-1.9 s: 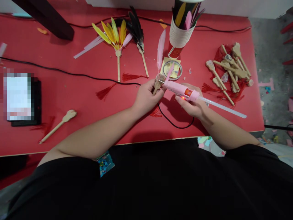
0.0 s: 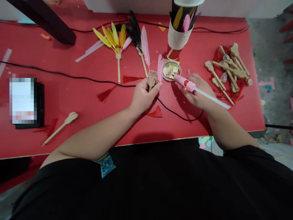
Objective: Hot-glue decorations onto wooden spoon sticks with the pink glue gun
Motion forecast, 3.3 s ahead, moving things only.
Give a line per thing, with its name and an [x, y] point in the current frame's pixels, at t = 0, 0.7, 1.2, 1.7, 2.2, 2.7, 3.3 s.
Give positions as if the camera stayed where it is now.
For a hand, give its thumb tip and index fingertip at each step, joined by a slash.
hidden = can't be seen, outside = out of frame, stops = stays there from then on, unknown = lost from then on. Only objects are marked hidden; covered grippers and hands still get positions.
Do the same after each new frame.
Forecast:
pink glue gun: [186, 84] [188, 81] [192, 76] [203, 66] [190, 74] [187, 75] [187, 75]
wooden spoon stick with pink feathers: [152, 78] [154, 79] [155, 80] [155, 82] [156, 82] [156, 82] [160, 88]
left hand: [162, 83]/[157, 86] [161, 85]/[157, 87] [161, 86]/[158, 87] [162, 87]/[158, 88] [163, 88]/[159, 88] [163, 88]/[159, 89] [169, 95]/[163, 95]
right hand: [181, 88]/[178, 82] [182, 95]/[182, 86] [184, 84]/[184, 83] [206, 59]/[194, 74] [184, 78]/[186, 78] [201, 89]/[202, 76] [167, 89]/[170, 90]

